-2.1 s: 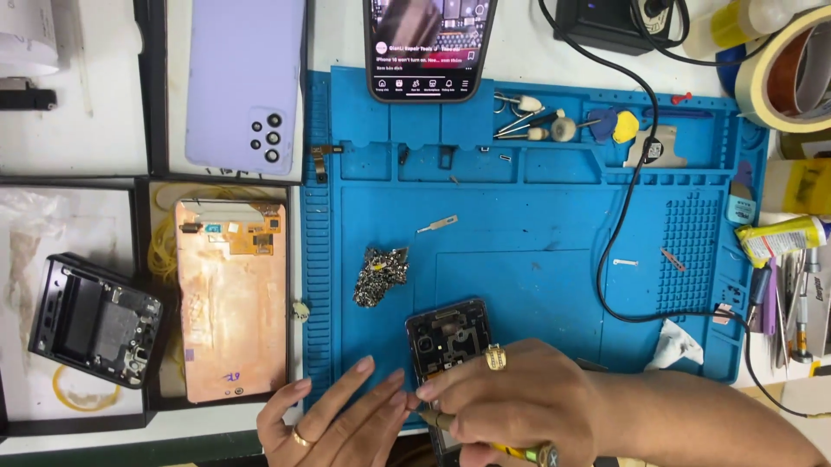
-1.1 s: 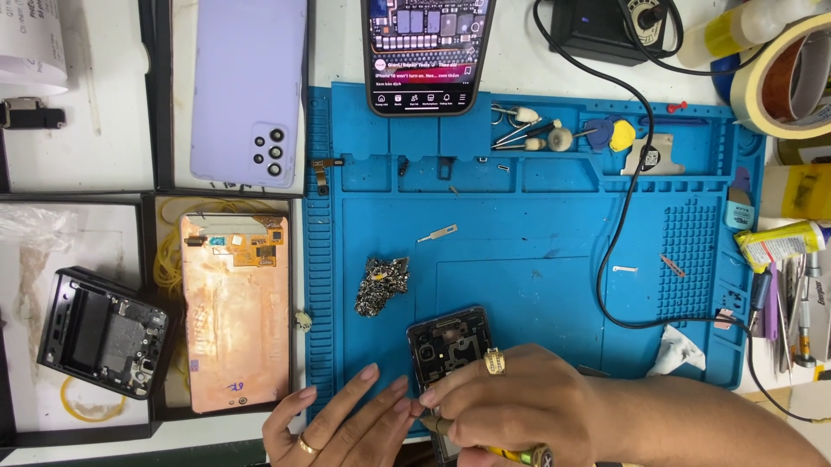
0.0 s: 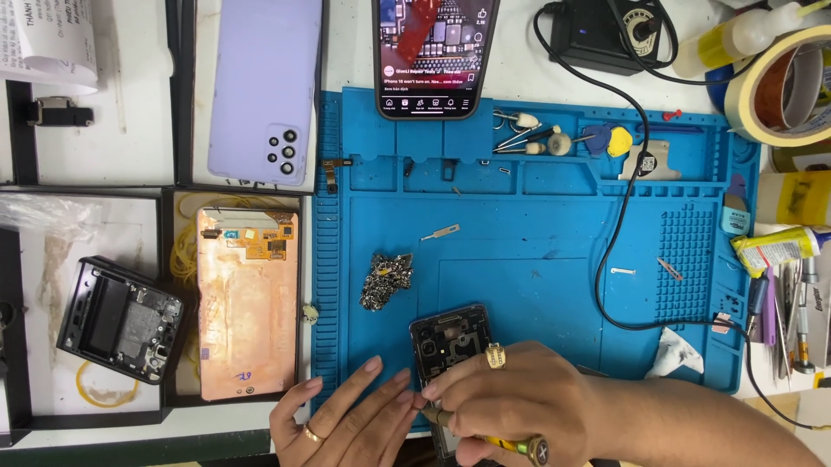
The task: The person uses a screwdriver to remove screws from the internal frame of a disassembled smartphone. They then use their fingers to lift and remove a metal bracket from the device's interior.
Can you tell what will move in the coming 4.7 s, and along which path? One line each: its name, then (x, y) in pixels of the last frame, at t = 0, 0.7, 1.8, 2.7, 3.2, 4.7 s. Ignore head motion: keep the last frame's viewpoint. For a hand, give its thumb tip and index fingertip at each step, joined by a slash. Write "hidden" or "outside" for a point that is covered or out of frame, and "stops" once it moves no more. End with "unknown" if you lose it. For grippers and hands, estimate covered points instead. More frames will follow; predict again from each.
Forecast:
yellow and gold precision screwdriver: (478, 431) (490, 451) (510, 370) (477, 355) hidden hidden
left hand: (412, 399)/(413, 398) (427, 456)/(401, 404) (401, 427)/(395, 394) (394, 418)/(384, 386) (404, 431)/(382, 385) (423, 411)/(388, 360)
right hand: (453, 456)/(457, 423) outside/(464, 438) (492, 375)/(484, 354) (450, 368)/(457, 340) (450, 382)/(452, 395) (493, 358)/(452, 376)

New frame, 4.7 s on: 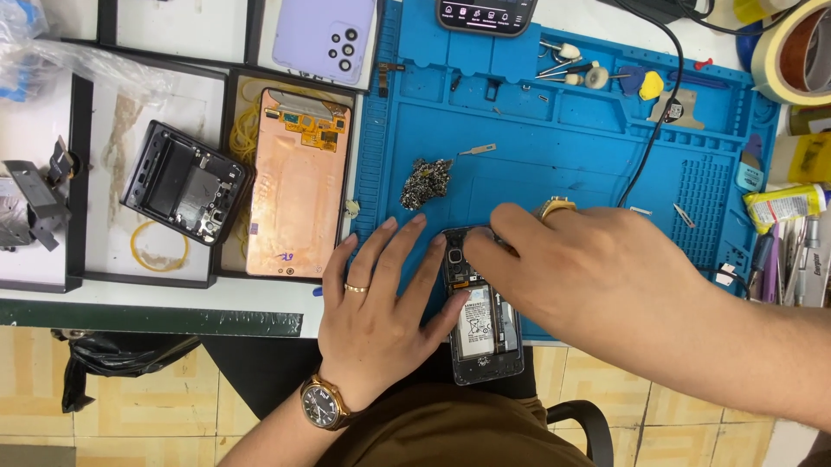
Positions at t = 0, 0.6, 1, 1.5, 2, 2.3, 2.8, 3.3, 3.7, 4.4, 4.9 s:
yellow and gold precision screwdriver: hidden hidden hidden (510, 255) (591, 223) (598, 220) (599, 202) (589, 199) (586, 199) (579, 195) (539, 185)
right hand: (539, 239)/(502, 248) (508, 248)/(502, 261) (504, 252)/(489, 254) (513, 265)/(504, 256) (557, 232)/(579, 213) (570, 228)/(581, 206) (591, 204)/(584, 190) (573, 201)/(577, 188) (573, 200)/(577, 188) (567, 196)/(572, 184) (530, 188)/(534, 169)

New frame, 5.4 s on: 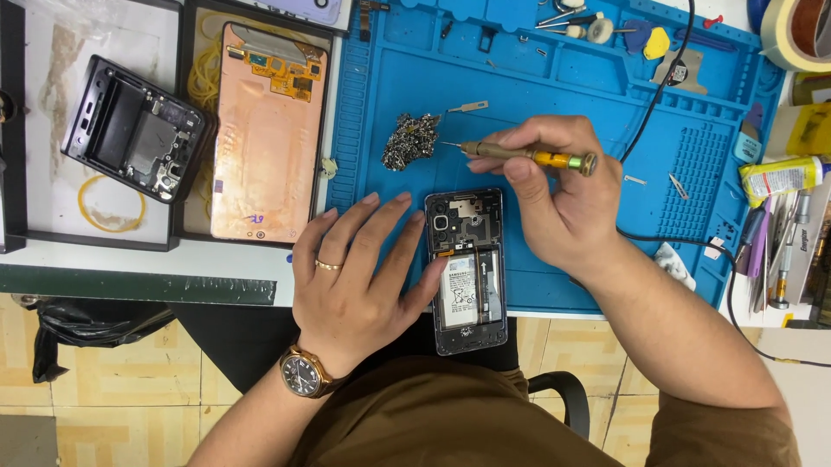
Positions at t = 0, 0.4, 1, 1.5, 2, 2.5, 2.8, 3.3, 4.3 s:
yellow and gold precision screwdriver: (522, 154) (564, 180) (477, 156) (467, 163) (468, 152) (493, 151) (524, 149) (571, 157) (567, 157)
left hand: (444, 256)/(418, 219) (424, 210)/(395, 168) (423, 159)/(397, 137) (420, 156)/(390, 134) (420, 162)/(391, 137) (419, 161)/(390, 138) (422, 152)/(392, 133) (422, 155)/(392, 92) (488, 194)/(469, 203)
right hand: (516, 163)/(515, 138) (586, 175)/(549, 170) (445, 159)/(445, 152) (448, 150)/(438, 156) (450, 153)/(443, 154) (469, 167)/(471, 161) (496, 154)/(491, 156) (593, 153)/(553, 145) (576, 147)/(553, 148)

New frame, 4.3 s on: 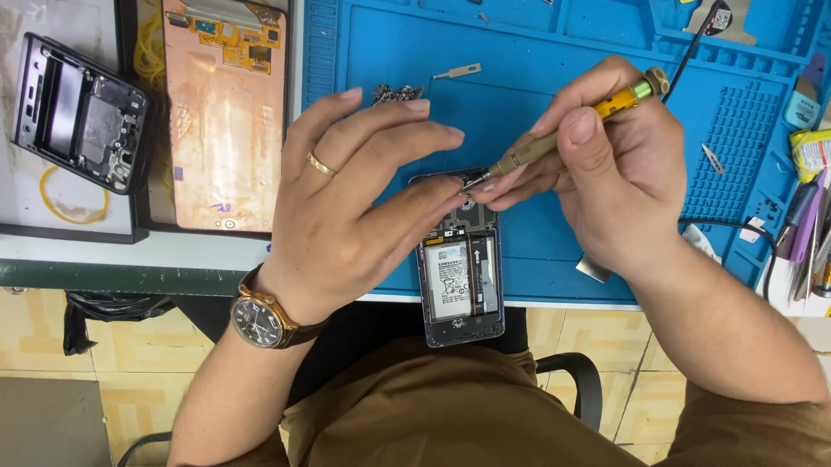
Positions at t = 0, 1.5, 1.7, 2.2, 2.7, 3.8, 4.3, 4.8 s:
yellow and gold precision screwdriver: (562, 134) (573, 156) (571, 161) (570, 193) (528, 205) hidden hidden hidden
left hand: (464, 181)/(444, 191) (457, 178)/(445, 195) (461, 180)/(443, 193) (449, 311)/(414, 223) (430, 303)/(403, 238) (440, 358)/(422, 259) stops
right hand: (571, 121)/(548, 122) (577, 158)/(546, 136) (567, 168)/(538, 149) (551, 200)/(540, 175) (507, 212)/(502, 192) (433, 265)/(452, 254) (425, 269)/(476, 264) (443, 254)/(484, 255)

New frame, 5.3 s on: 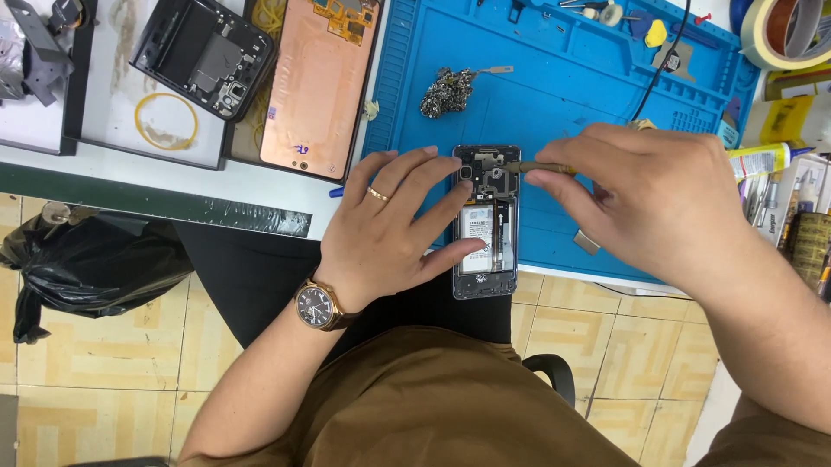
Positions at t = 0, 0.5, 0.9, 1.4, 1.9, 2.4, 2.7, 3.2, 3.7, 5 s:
yellow and gold precision screwdriver: (545, 167) (553, 174) (541, 177) (534, 175) (534, 176) (535, 176) (535, 175) (535, 175) (535, 175) (528, 171)
left hand: (487, 241)/(466, 186) (501, 261)/(489, 181) stops

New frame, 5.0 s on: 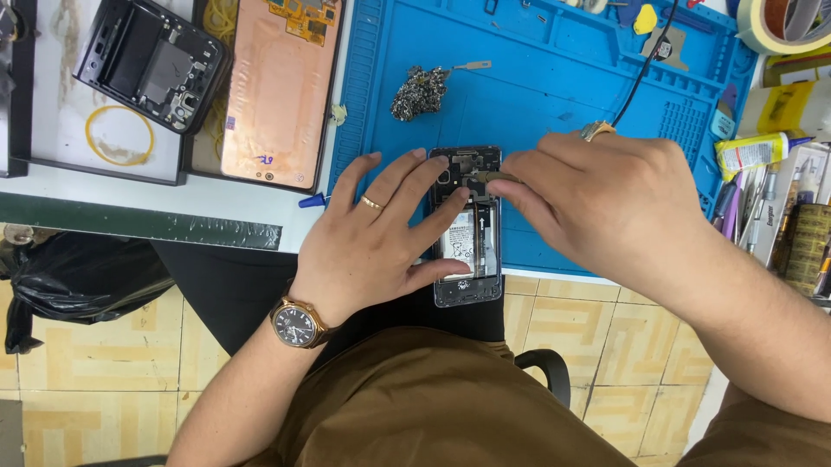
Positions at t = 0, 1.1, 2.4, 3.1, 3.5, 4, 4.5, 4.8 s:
yellow and gold precision screwdriver: (504, 176) (490, 177) hidden (487, 167) (484, 166) hidden hidden hidden
right hand: (496, 182)/(511, 174) (494, 184)/(506, 173) (529, 160)/(501, 165) (490, 174)/(545, 177) (490, 176)/(537, 175) (524, 155)/(516, 172) (484, 174)/(531, 161) (491, 153)/(534, 173)

